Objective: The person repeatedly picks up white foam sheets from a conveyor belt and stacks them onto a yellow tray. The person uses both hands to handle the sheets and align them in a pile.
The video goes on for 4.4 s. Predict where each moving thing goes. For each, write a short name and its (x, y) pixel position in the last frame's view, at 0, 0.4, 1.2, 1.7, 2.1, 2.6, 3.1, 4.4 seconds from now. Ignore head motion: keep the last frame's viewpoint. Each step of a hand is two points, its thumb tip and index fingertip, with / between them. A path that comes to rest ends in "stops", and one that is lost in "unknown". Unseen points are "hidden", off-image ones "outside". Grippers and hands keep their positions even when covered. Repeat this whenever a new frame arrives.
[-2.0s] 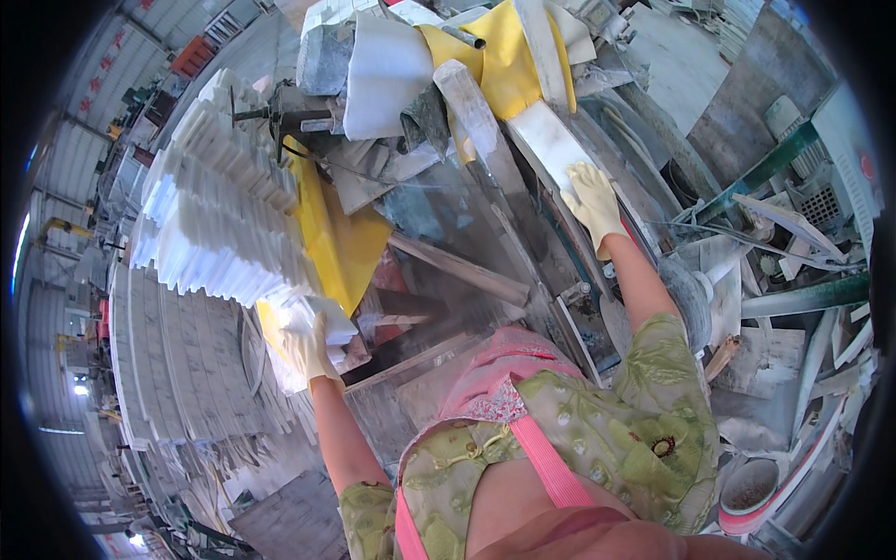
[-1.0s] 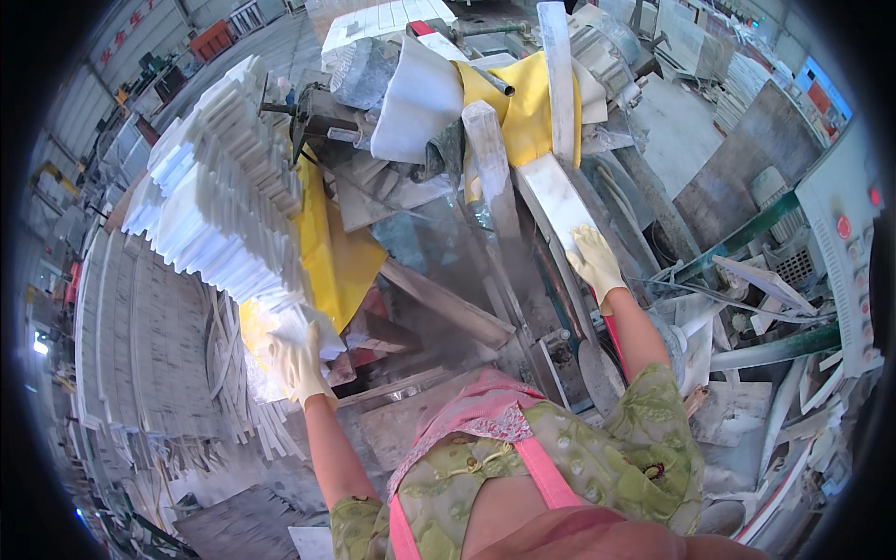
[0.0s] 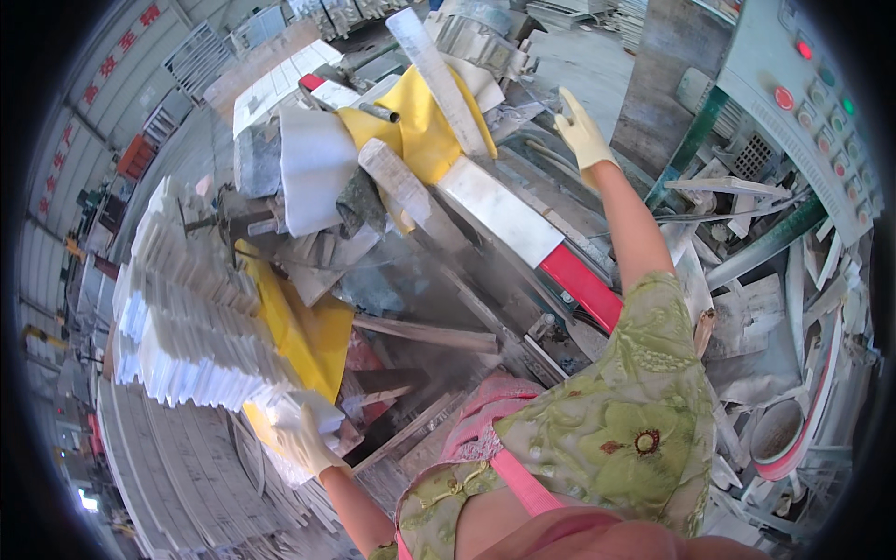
left hand: (304, 408)/(277, 422) (304, 410)/(284, 411) (302, 405)/(289, 412) (302, 405)/(291, 416) (301, 403)/(288, 411) (300, 403)/(276, 418) (302, 390)/(277, 398) (374, 332)/(342, 314)
right hand: (554, 127)/(553, 105) (717, 227)/(724, 216) (714, 222)/(706, 228) (789, 264)/(814, 264) (805, 250)/(804, 247) (779, 252)/(786, 247) (571, 279)/(554, 251) (645, 283)/(647, 265)

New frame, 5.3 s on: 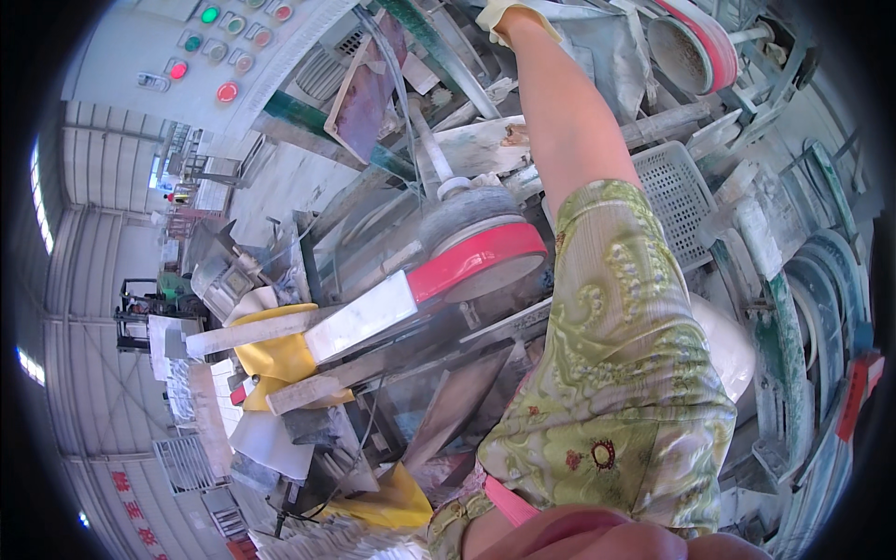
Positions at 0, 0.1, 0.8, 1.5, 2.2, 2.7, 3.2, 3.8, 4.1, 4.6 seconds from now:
white square sheet: (395, 298) (395, 298) (395, 298) (395, 298) (395, 305) (391, 301) (365, 397) (419, 516) (428, 517) (439, 520)
left hand: (380, 469)/(375, 479) (381, 473)/(377, 483) (432, 535)/(443, 555) (452, 531)/(448, 559) (447, 531)/outside (450, 532)/outside (444, 527)/(449, 558) (430, 525)/(441, 554) (435, 526)/(445, 555) (442, 527)/(446, 558)
right hand: (487, 26)/outside (458, 32)/(459, 7) (445, 273)/(406, 274) (440, 279)/(407, 282) (420, 296)/(387, 303) (409, 299)/(381, 303) (368, 395)/(367, 389) (430, 523)/(423, 517) (439, 527)/(435, 519) (467, 519)/(433, 516)

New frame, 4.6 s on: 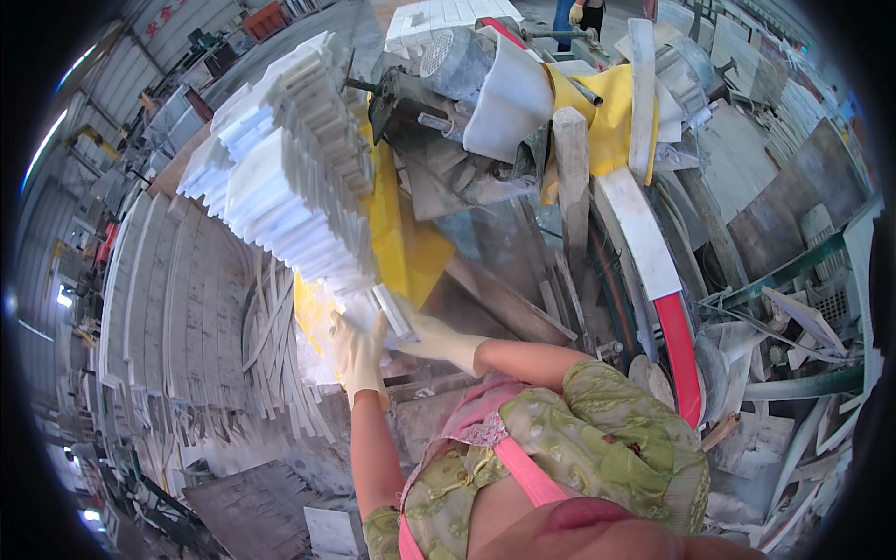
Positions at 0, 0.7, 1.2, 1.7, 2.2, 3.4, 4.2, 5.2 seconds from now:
white square sheet: (391, 311) (386, 321) (388, 322) (373, 320) hidden hidden hidden hidden
small stack of white square sheets: (361, 312) (364, 310) (369, 313) (360, 331) (356, 343) (291, 303) (305, 283) (303, 292)
left hand: (383, 317)/(329, 314) (388, 307)/(332, 311) (389, 315)/(334, 314) (362, 325)/(334, 311) (347, 328)/(340, 313) (285, 307)/(300, 281) (312, 279)/(320, 273) (411, 337)/(413, 333)
right hand: (396, 348)/(393, 300) (388, 346)/(390, 292) (384, 349)/(387, 321) (375, 348)/(388, 322) (372, 322)/(372, 311) (318, 297)/(330, 287) (314, 271)/(324, 254) (798, 291)/(791, 275)

